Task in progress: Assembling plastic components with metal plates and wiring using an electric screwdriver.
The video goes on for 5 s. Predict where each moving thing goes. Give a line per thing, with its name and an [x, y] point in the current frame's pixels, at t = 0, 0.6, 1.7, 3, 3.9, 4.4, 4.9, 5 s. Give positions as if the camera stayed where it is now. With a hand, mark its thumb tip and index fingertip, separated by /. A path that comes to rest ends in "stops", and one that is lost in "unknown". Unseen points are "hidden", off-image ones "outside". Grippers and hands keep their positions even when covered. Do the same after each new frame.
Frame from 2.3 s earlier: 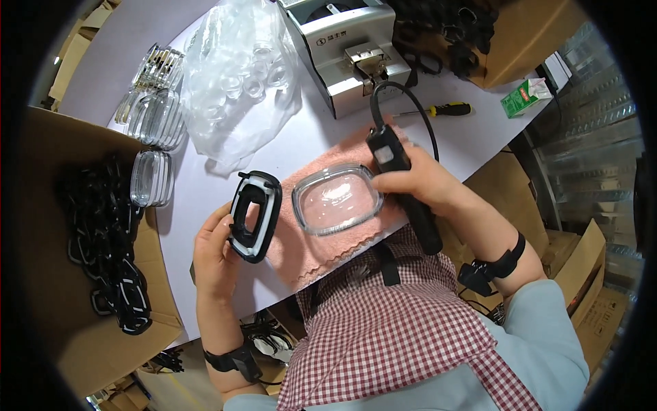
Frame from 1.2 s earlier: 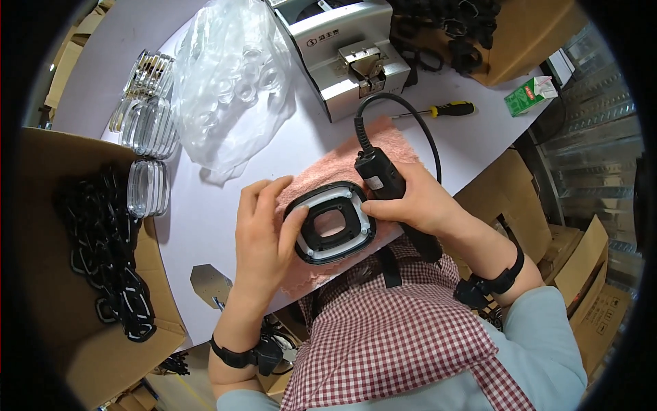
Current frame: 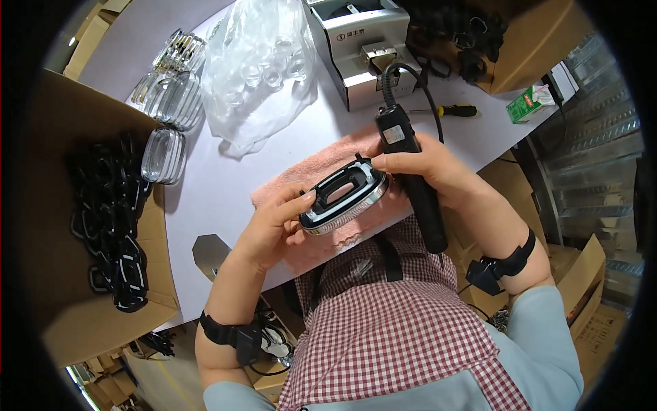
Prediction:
black electric screwdriver: [413, 175] [516, 62] [463, 6] [413, 77] [368, 42] [362, 46] outside outside
left hand: [309, 190]/[317, 196] [320, 211]/[298, 178] [357, 58]/[312, 39] [359, 208]/[334, 164] [353, 210]/[332, 165] stops
right hand: [377, 163]/[369, 158] [520, 26]/[514, 14] outside [424, 63]/[418, 31] [310, 82]/[317, 61] [316, 73]/[326, 55] outside [369, 6]/outside

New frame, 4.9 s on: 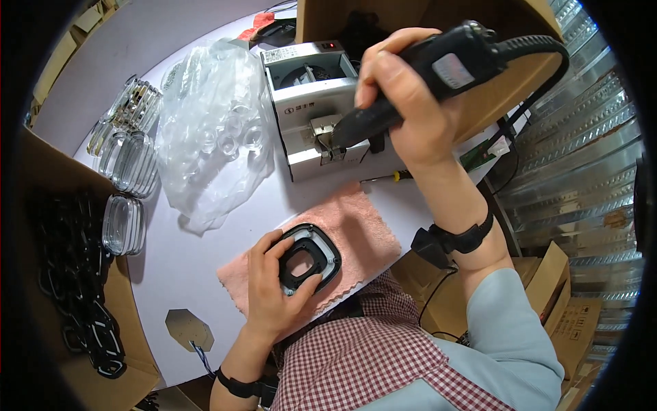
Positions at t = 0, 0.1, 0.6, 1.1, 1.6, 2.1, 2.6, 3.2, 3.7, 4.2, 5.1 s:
black electric screwdriver: [421, 82] [406, 92] [423, 174] [419, 200] [407, 242] [465, 206] [450, 118] [425, 106] [409, 100] [357, 59] [375, 98]
black plastic frame with white insert: [305, 259] [305, 259] [305, 258] [305, 259] [306, 258] [305, 254] [291, 268] [291, 268] [303, 261] stops
right hand: [376, 69]/[378, 53] [340, 101]/[346, 77] [380, 166]/[373, 146] [356, 222]/[359, 192] [345, 266]/[354, 243] [489, 193]/[474, 150] [491, 82]/[480, 62] [434, 72]/[427, 55] [379, 84]/[382, 65] [308, 63]/[313, 51] [332, 84]/[335, 72]

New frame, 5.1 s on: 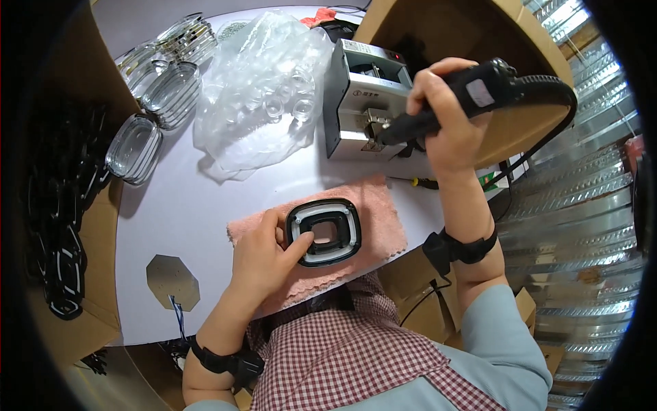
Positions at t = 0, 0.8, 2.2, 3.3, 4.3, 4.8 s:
black electric screwdriver: [452, 103] [375, 174] [470, 104] [416, 291] [383, 333] [493, 244]
left hand: [309, 237]/[287, 228] [315, 235]/[290, 228] [313, 237]/[295, 217] [316, 236]/[292, 226] [313, 238]/[293, 226] [302, 227]/[296, 212]
right hand: [426, 82]/[429, 75] [387, 156]/[381, 112] [474, 72]/[472, 67] [432, 322]/[444, 278] [347, 357]/[359, 354] [529, 248]/[522, 221]

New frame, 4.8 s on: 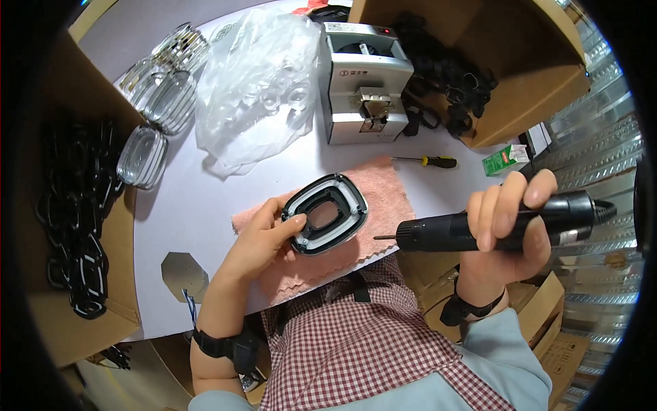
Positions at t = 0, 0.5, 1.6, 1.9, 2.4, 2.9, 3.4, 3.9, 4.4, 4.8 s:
black electric screwdriver: [498, 226] [499, 193] [392, 213] [393, 213] [392, 212] [391, 213] [391, 214] [392, 215] [388, 216] [382, 217]
small clear plastic lens: hidden hidden hidden [270, 109] [287, 208] [271, 237] [273, 249] [296, 231] [332, 222] [323, 226]
left hand: [303, 215]/[300, 201] [300, 217]/[296, 213] [265, 106]/[256, 96] [275, 121]/[261, 102] [295, 225]/[279, 191] [288, 250]/[258, 229] [269, 245]/[267, 232] [286, 227]/[279, 219] [324, 217]/[318, 210] [322, 222]/[313, 185]
right hand: [543, 230]/[534, 196] [526, 191]/[515, 165] [361, 219]/[355, 187] [362, 217]/[356, 193] [364, 216]/[359, 192] [365, 216]/[359, 192] [364, 214]/[360, 192] [364, 214]/[361, 192] [362, 217]/[356, 194] [357, 222]/[352, 197]

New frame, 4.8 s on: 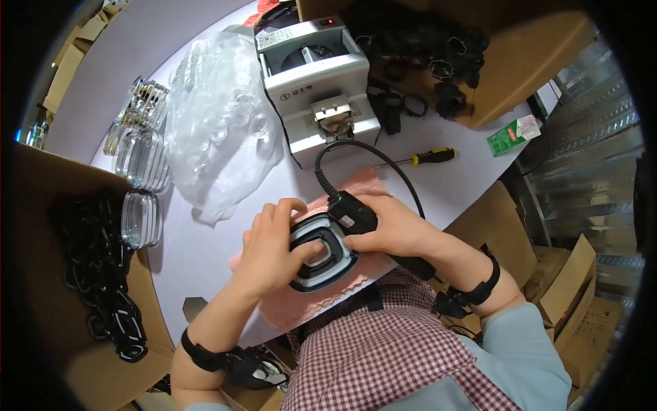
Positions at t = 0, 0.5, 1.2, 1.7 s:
black electric screwdriver: [378, 232] [432, 150] [422, 256] [390, 241]
black plastic frame with white insert: [319, 252] [321, 248] [321, 266] [320, 251]
small black plastic ring: hidden hidden [342, 232] [282, 257]
left hand: [316, 249]/[300, 213] [319, 250]/[306, 204] [341, 263]/[319, 212] [295, 273]/[276, 232]
right hand: [350, 245]/[345, 215] [403, 130]/[408, 119] [406, 302]/[363, 252] [359, 248]/[364, 224]

